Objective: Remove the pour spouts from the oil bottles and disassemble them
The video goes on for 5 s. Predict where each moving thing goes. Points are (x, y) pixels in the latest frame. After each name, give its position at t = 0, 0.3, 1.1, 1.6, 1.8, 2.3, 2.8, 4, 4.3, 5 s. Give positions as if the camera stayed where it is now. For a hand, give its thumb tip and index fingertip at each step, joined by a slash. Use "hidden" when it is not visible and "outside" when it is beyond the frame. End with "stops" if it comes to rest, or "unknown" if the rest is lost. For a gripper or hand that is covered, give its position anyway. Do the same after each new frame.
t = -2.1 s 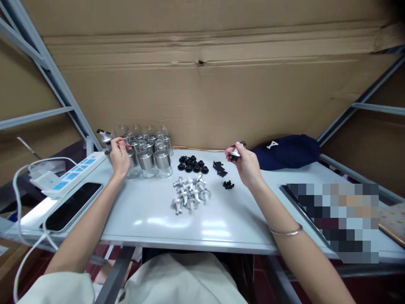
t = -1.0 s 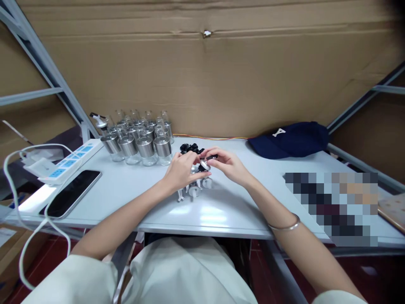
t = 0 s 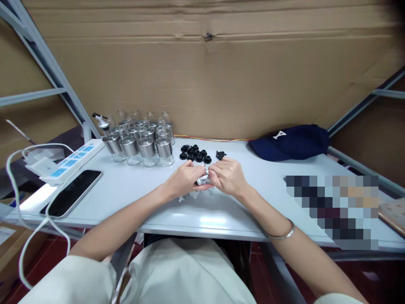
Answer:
silver pour spout body: (202, 179) (201, 176) (195, 172) (195, 172) (195, 171) (196, 170) (197, 170) (188, 159) (189, 160) (191, 162)
small black spout tip: hidden (210, 172) hidden hidden hidden hidden hidden (232, 144) (229, 154) (228, 169)
left hand: (215, 187)/(200, 181) (212, 184)/(200, 175) (205, 174)/(194, 171) (205, 174)/(194, 170) (205, 174)/(195, 170) (204, 175)/(197, 168) (201, 169)/(199, 167) (193, 157)/(190, 160) (193, 159)/(191, 162) (195, 161)/(193, 164)
right hand: (207, 170)/(214, 181) (229, 148)/(223, 159) (227, 158)/(225, 157) (232, 164)/(225, 160) (230, 165)/(225, 161) (218, 156)/(214, 159) (205, 164)/(205, 172) (232, 144)/(234, 145) (230, 154)/(229, 156) (230, 167)/(227, 171)

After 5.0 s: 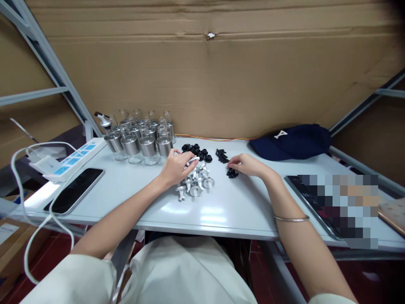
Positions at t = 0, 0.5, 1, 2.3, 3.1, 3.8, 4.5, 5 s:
silver pour spout body: (192, 160) (191, 161) (197, 164) (208, 164) (206, 166) (204, 172) (204, 164) (194, 150)
black round spout stopper: hidden hidden hidden (211, 164) (211, 165) (211, 172) (210, 164) (213, 152)
left hand: (196, 160)/(194, 162) (198, 163)/(193, 156) (202, 171)/(198, 159) (205, 170)/(202, 167) (205, 163)/(193, 171) (206, 165)/(190, 176) (201, 167)/(194, 166) (192, 154)/(190, 156)
right hand: (231, 166)/(228, 170) (227, 161)/(226, 165) (206, 166)/(201, 165) (209, 159)/(216, 170) (210, 164)/(213, 170) (207, 177)/(211, 176) (207, 157)/(218, 169) (215, 155)/(216, 156)

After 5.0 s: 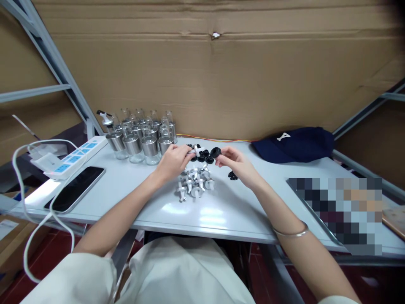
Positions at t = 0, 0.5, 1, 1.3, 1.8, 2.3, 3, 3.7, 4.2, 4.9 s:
glass oil bottle with steel sleeve: (117, 143) (117, 143) (117, 143) (117, 143) (117, 143) (117, 143) (117, 143) (117, 143) (118, 144) (147, 194)
silver pour spout body: (197, 150) (189, 146) (190, 146) (195, 148) (203, 161) (205, 168) (205, 168) (205, 168) (205, 168) hidden
black round spout stopper: (215, 153) (206, 146) (205, 149) hidden hidden hidden hidden hidden hidden hidden
silver pour spout body: (108, 121) (108, 121) (108, 121) (108, 121) (108, 121) (108, 121) (108, 121) (108, 121) (106, 121) (136, 168)
black spout lever: (103, 113) (103, 113) (103, 113) (103, 113) (103, 113) (103, 113) (103, 113) (103, 113) (102, 113) (130, 159)
left hand: (195, 154)/(192, 156) (186, 149)/(188, 150) (188, 151)/(190, 148) (190, 153)/(192, 149) (199, 165)/(199, 163) (198, 165)/(203, 157) unknown
right hand: (218, 157)/(218, 157) (209, 148)/(203, 145) (213, 149)/(202, 147) (207, 148)/(201, 141) (202, 166)/(196, 156) (213, 168)/(218, 171) (222, 178)/(214, 169) (221, 175)/(214, 161) (224, 150)/(221, 140) (185, 177)/(178, 165)

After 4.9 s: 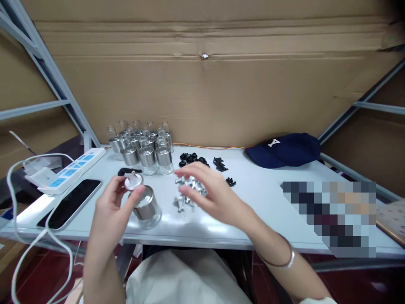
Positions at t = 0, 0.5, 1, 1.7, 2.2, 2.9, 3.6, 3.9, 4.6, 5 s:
glass oil bottle with steel sleeve: (145, 206) (189, 228) (217, 219) (224, 224) (229, 221) (101, 157) (113, 156) stops
silver pour spout body: (134, 181) (192, 207) (221, 195) (229, 204) (247, 179) (239, 151) (223, 154) (221, 158) (209, 171) (208, 177)
black spout lever: (128, 171) (193, 197) (226, 185) (235, 198) (253, 161) (240, 136) (222, 145) (218, 148) (214, 167) (214, 172)
black round spout stopper: hidden hidden hidden hidden (241, 190) (237, 159) (222, 161) (221, 165) (209, 175) (203, 181)
left hand: (143, 184)/(134, 183) (195, 214)/(194, 194) (232, 202)/(228, 191) (243, 215)/(236, 200) (249, 218)/(243, 209) (98, 127)/(87, 128) (104, 136)/(98, 135) (130, 129)/(122, 126) (213, 176)/(205, 181) (218, 190)/(201, 186)
right hand: (182, 188)/(175, 176) (198, 212)/(189, 195) (224, 192)/(217, 189) (237, 202)/(227, 198) (256, 167)/(240, 173) (242, 139)/(235, 149) (225, 146)/(219, 152) (222, 151)/(216, 153) (207, 172)/(203, 158) (204, 179)/(201, 167)

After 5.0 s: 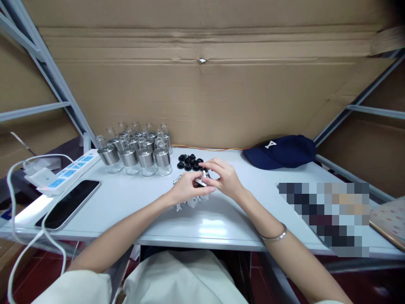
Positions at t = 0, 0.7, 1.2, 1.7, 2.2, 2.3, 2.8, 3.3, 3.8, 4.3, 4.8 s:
silver pour spout body: (205, 177) (209, 192) (211, 194) (211, 195) (213, 201) (205, 188) (188, 164) (189, 165) (194, 163) (198, 170) (199, 176)
black spout lever: (212, 172) (212, 180) (212, 182) (212, 184) (218, 180) (220, 170) (228, 162) (226, 173) (222, 170) hidden hidden
black round spout stopper: (200, 182) (207, 196) (209, 199) (209, 199) (210, 206) (204, 194) (187, 169) hidden hidden hidden hidden
left hand: (215, 190)/(198, 186) (219, 201)/(208, 200) (219, 205)/(213, 204) (218, 207)/(210, 206) (217, 211)/(216, 209) (216, 199)/(211, 197) (200, 165)/(195, 167) (200, 167)/(195, 167) (200, 169)/(195, 165) (199, 168)/(199, 176) (205, 175)/(204, 180)
right hand: (202, 179)/(199, 167) (204, 181)/(211, 184) (212, 182)/(214, 187) (217, 182)/(215, 189) (228, 167)/(218, 185) (228, 158)/(219, 176) (231, 162)/(229, 169) (225, 172)/(229, 173) (226, 161)/(225, 172) (207, 164)/(202, 168) (207, 167)/(206, 174)

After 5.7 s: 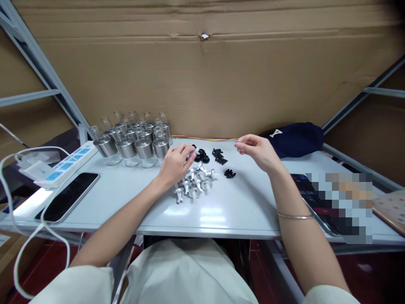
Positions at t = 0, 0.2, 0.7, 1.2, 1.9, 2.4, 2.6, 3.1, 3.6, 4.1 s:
silver pour spout body: (193, 153) (198, 154) (200, 159) (200, 160) (202, 166) (206, 159) (205, 158) (206, 162) (204, 169) (203, 158)
small black spout tip: (236, 144) (235, 153) (233, 171) (231, 172) hidden hidden hidden hidden hidden hidden
black round spout stopper: hidden hidden hidden hidden hidden (200, 160) (200, 158) (200, 162) (199, 169) (199, 158)
left hand: (194, 155)/(195, 153) (197, 158)/(198, 155) (199, 161)/(201, 158) (200, 164)/(202, 160) (205, 173)/(201, 162) (200, 165)/(201, 157) (200, 162)/(202, 156) (200, 166)/(197, 163) (202, 171)/(192, 174) (200, 156)/(192, 165)
right hand: (236, 143)/(239, 143) (229, 152)/(237, 157) (237, 173)/(234, 172) (235, 173)/(231, 171) (207, 170)/(207, 166) (213, 152)/(209, 157) (204, 162)/(208, 161) (206, 158)/(210, 168) (205, 168)/(209, 174) (205, 161)/(202, 162)

